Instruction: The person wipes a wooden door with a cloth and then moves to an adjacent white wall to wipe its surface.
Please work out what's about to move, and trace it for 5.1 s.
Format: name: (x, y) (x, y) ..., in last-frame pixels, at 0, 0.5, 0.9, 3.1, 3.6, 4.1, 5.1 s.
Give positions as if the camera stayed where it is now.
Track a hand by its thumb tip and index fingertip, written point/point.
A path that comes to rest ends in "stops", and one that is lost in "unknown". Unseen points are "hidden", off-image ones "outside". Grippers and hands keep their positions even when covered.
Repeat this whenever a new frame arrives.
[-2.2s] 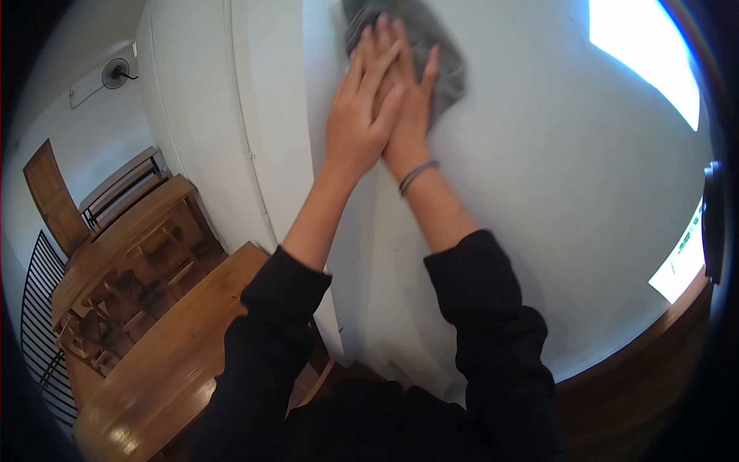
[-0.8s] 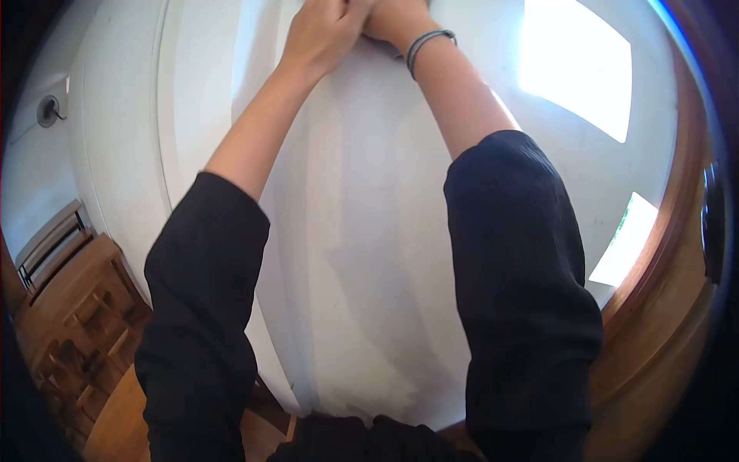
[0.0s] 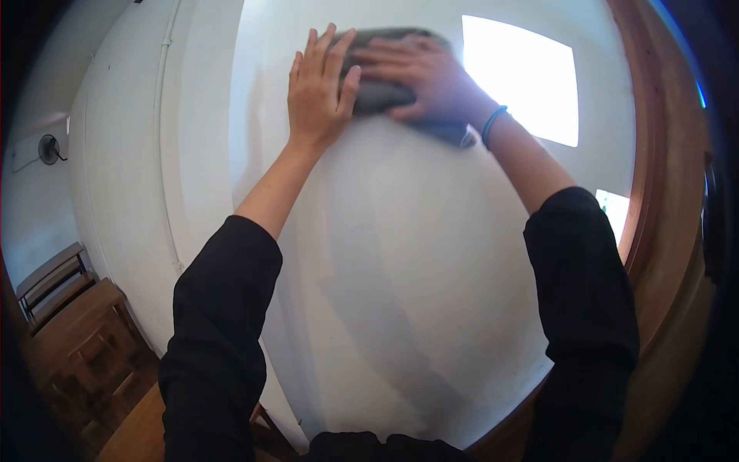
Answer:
gray cloth: (398, 79) (380, 23) (298, 126) hidden hidden (410, 361) (474, 389)
left hand: (357, 69)/(352, 33) (310, 107)/(321, 64) (286, 144)/(281, 105) unknown
right hand: (390, 107)/(362, 65) (339, 21)/outside (268, 156)/(268, 112) unknown

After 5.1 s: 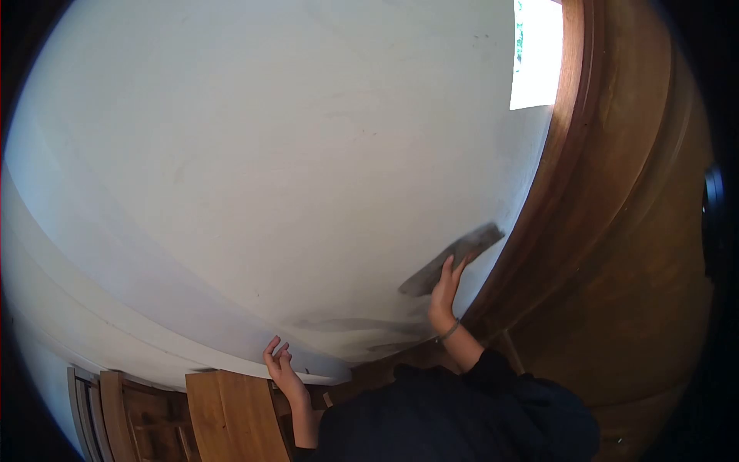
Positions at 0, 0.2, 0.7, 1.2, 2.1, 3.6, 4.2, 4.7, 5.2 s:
gray cloth: (453, 259) (481, 201) (314, 260) (210, 140) (217, 120) (79, 229) (88, 244) (170, 308) (46, 199)
left hand: (283, 353)/(278, 340) (290, 354)/(284, 341) (303, 366)/(300, 356) (308, 377)/(304, 366) (225, 210)/(187, 174) (79, 249)/(59, 230) (99, 294)/(84, 268) (189, 337)/(168, 324) (34, 257)/(34, 228)
right hand: (454, 256)/(469, 251) (475, 203)/(498, 188) (332, 278)/(310, 264) (207, 190)/(182, 160) (204, 176)/(181, 141) (89, 261)/(72, 245) (103, 290)/(91, 276) (188, 335)/(176, 323) (37, 230)/(20, 196)

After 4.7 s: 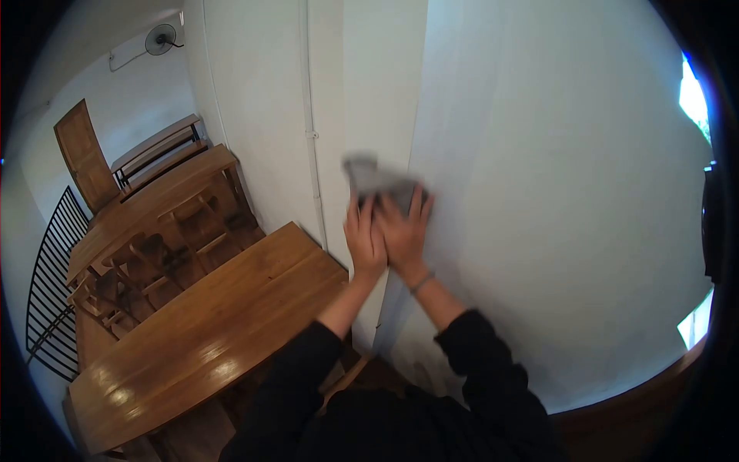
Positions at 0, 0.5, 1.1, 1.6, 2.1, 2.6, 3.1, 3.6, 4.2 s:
gray cloth: (385, 188) (390, 13) (349, 220) (349, 260) (373, 295) (419, 186) (400, 243) (427, 62) (412, 159)
left hand: (374, 220)/(369, 195) (338, 30)/(348, 14) (324, 239)/(334, 232) (345, 297)/(349, 290) (383, 315)/(362, 293) (425, 246)/(386, 205) (410, 276)/(373, 252) (431, 113)/(403, 62) (408, 216)/(402, 180)
right hand: (373, 218)/(374, 201) (352, 18)/outside (333, 246)/(334, 236) (343, 285)/(333, 267) (377, 315)/(365, 300) (399, 221)/(420, 183) (387, 267)/(412, 241) (409, 98)/(450, 59) (398, 185)/(429, 157)

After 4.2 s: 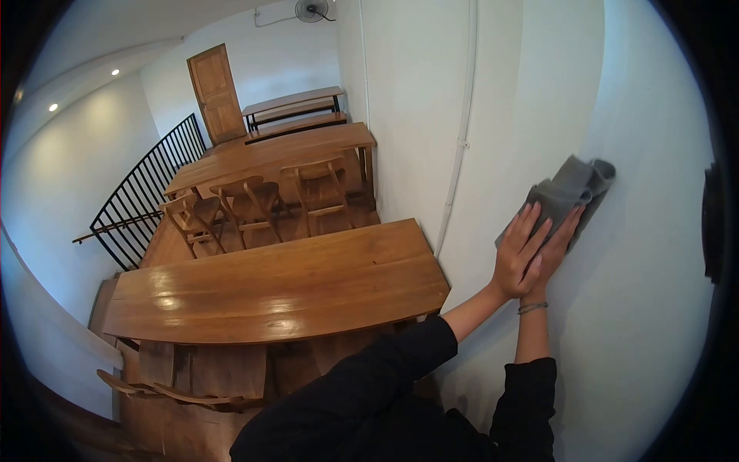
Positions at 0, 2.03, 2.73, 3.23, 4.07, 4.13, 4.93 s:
gray cloth: (560, 202) hidden (618, 26) (565, 200) (449, 411) (449, 417) (505, 455)

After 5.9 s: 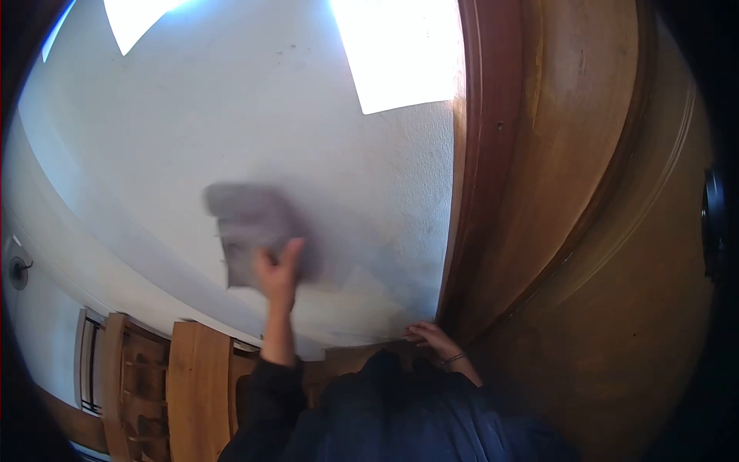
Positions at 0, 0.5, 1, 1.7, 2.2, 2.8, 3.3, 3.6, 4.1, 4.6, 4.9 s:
gray cloth: (254, 229) (356, 207) (278, 213) (209, 146) (318, 198) (282, 142) (206, 50) (211, 56) (206, 75) (203, 84) (211, 97)
left hand: (295, 243)/(280, 232) (379, 236)/(364, 221) (305, 202)/(272, 184) (224, 132)/(206, 122) (361, 212)/(390, 186) (268, 175)/(254, 137) (198, 64)/(174, 27) (200, 75)/(173, 39) (191, 63)/(176, 30) (186, 88)/(157, 59) (198, 111)/(168, 82)
right hand: (412, 327)/(406, 328) (405, 326)/(399, 327) (408, 327)/(403, 327) (388, 346)/(384, 346) (369, 294)/(360, 277) (301, 150)/(322, 97) (215, 22)/outside (220, 35)/outside outside (183, 9)/outside (190, 35)/outside

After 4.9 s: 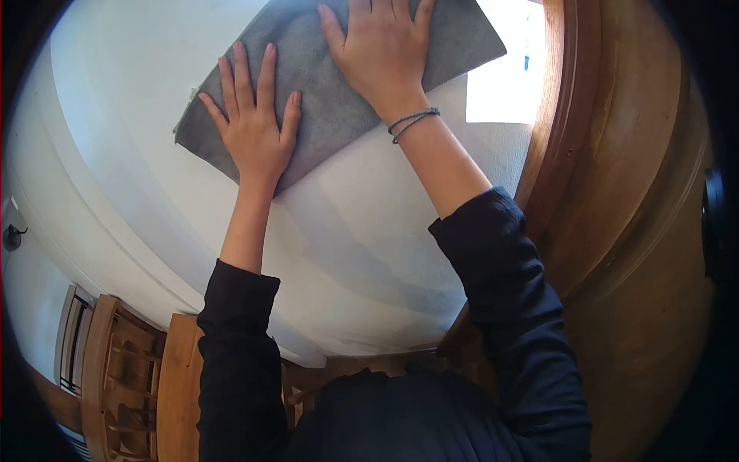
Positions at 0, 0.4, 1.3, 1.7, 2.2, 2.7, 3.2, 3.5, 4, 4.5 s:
gray cloth: (329, 81) (334, 85) (342, 161) (353, 206) (415, 192) (434, 241) (425, 248) (398, 301) (374, 306) (319, 308)
left hand: (299, 92)/(277, 48) (304, 104)/(283, 60) (333, 187)/(319, 160) (336, 212)/(360, 194) (419, 196)/(446, 167) (451, 242)/(472, 221) (425, 250)/(452, 232) (401, 306)/(416, 291) (354, 321)/(364, 311) (318, 330)/(310, 315)
right hand: (326, 7)/outside (326, 30)/outside (339, 156)/(330, 108) (379, 224)/(393, 179) (438, 206)/(475, 181) (449, 253)/(473, 237) (440, 263)/(458, 248) (424, 299)/(425, 292) (393, 304)/(383, 303) (335, 308)/(325, 312)

